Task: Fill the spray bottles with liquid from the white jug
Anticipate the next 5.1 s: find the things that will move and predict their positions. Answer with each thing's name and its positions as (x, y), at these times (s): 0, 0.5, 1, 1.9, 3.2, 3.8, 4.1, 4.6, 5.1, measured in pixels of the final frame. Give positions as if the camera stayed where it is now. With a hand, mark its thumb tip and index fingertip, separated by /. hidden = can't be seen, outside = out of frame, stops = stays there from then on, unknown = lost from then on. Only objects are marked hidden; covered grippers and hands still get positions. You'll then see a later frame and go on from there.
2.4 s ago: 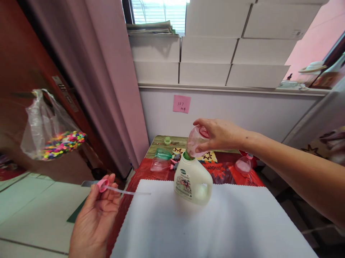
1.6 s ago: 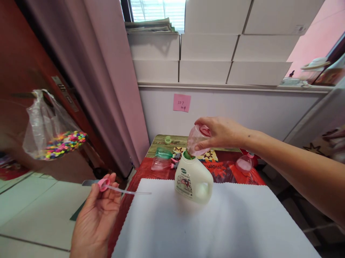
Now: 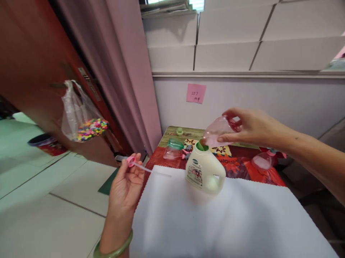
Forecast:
pink translucent spray bottle: (221, 131) (218, 185) (211, 187) (206, 189) (197, 194) (199, 196) (193, 192) (195, 195) (204, 187)
pink and grey spray head with tube: (130, 161) (141, 152) (167, 151) (174, 156) (181, 158) (181, 157) (178, 156) (181, 158) (183, 154)
left hand: (128, 162)/(132, 156) (137, 153)/(143, 149) (162, 150)/(167, 147) (177, 157)/(177, 153) (183, 164)/(187, 162) (178, 162)/(188, 160) (179, 161)/(184, 160) (181, 164)/(188, 161) (189, 163)/(192, 157)
right hand: (216, 138)/(222, 122) (221, 194)/(227, 172) (218, 200)/(223, 178) (199, 203)/(221, 179) (218, 187)/(195, 180) (204, 209)/(197, 180) (211, 194)/(199, 177) (193, 216)/(202, 179) (196, 197)/(221, 179)

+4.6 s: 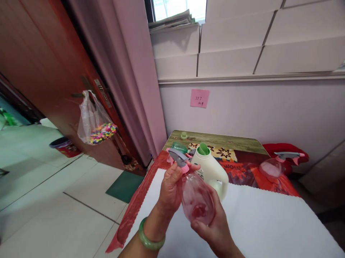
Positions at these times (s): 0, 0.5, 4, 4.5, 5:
pink translucent spray bottle: (197, 199) (205, 191) (174, 164) stops
pink and grey spray head with tube: (180, 160) (182, 156) (188, 162) stops
pink translucent spray bottle: (271, 168) (271, 168) (279, 163) (229, 209) (214, 230)
pink and grey spray head with tube: (288, 156) (288, 156) (305, 150) (225, 156) (192, 170)
left hand: (181, 166)/(189, 164) (189, 166)/(192, 160) (162, 175)/(158, 171) (212, 172)/(223, 169) unknown
right hand: (192, 218)/(203, 183) (197, 201)/(221, 183) (267, 161)/(293, 161) (259, 222)/(214, 186) (239, 220)/(184, 215)

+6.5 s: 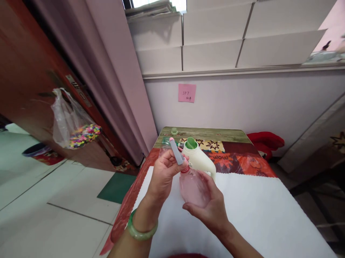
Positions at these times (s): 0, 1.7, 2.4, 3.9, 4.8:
pink translucent spray bottle: (194, 188) (211, 149) (207, 146) (197, 135) (195, 128)
pink and grey spray head with tube: (177, 153) hidden (121, 165) (125, 165) (128, 164)
right hand: (184, 204)/(197, 172) (211, 160)/(212, 139) (206, 156)/(209, 135) (204, 143)/(186, 132) (196, 141)/(187, 117)

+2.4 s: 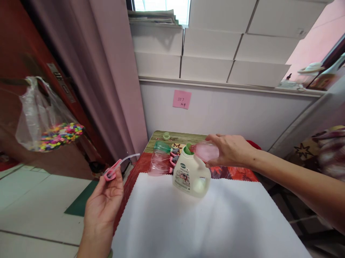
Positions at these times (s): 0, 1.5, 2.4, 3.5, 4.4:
pink translucent spray bottle: (206, 152) (198, 141) (197, 134) (201, 136) (202, 136)
pink and grey spray head with tube: (112, 171) (116, 172) (120, 171) (125, 169) (127, 169)
left hand: (105, 178)/(109, 169) (109, 179)/(113, 171) (113, 177)/(116, 169) (119, 174)/(123, 167) (121, 173)/(125, 166)
right hand: (207, 162)/(208, 142) (205, 149)/(188, 138) (199, 146)/(190, 123) (202, 148)/(194, 123) (202, 148)/(194, 122)

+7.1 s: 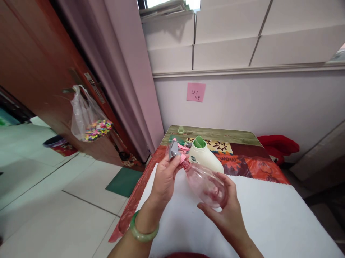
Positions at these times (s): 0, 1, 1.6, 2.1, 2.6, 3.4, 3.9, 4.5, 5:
pink translucent spray bottle: (207, 185) (212, 187) (210, 186) (200, 196) (197, 191) (195, 189) (188, 192) (154, 182) (156, 188)
pink and grey spray head with tube: (176, 150) (185, 152) (183, 153) (182, 156) (175, 154) (176, 154) (174, 157) (168, 166) (174, 177)
white jug with green spout: (205, 159) (205, 159) (205, 159) (205, 159) (205, 159) (205, 159) (205, 159) (205, 159) (196, 169)
left hand: (181, 155)/(180, 147) (190, 157)/(192, 154) (187, 159)/(192, 157) (185, 164)/(190, 161) (176, 161)/(184, 159) (177, 160)/(183, 157) (178, 182)/(182, 167) (157, 192)/(150, 175) (153, 197)/(155, 179)
right hand: (200, 202)/(218, 175) (201, 200)/(228, 177) (201, 196)/(225, 175) (215, 179)/(184, 195) (203, 201)/(195, 180) (193, 207)/(199, 179) (187, 207)/(189, 179) (212, 184)/(222, 172) (216, 169)/(219, 175)

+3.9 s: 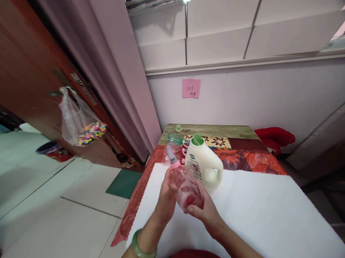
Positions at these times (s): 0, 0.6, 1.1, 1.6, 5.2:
pink translucent spray bottle: (188, 191) (153, 183) (155, 189) (168, 176) (168, 162)
pink and grey spray head with tube: (172, 156) (166, 166) (172, 177) (184, 176) (184, 163)
white jug with green spout: (203, 163) (203, 163) (203, 167) (218, 182) (207, 181)
left hand: (177, 182)/(181, 167) (157, 192)/(149, 176) (154, 198)/(155, 180) (162, 184)/(171, 169) unknown
right hand: (188, 207)/(188, 178) (212, 181)/(222, 168) (216, 165)/(218, 171) (251, 180)/(244, 192) (230, 178)/(222, 187)

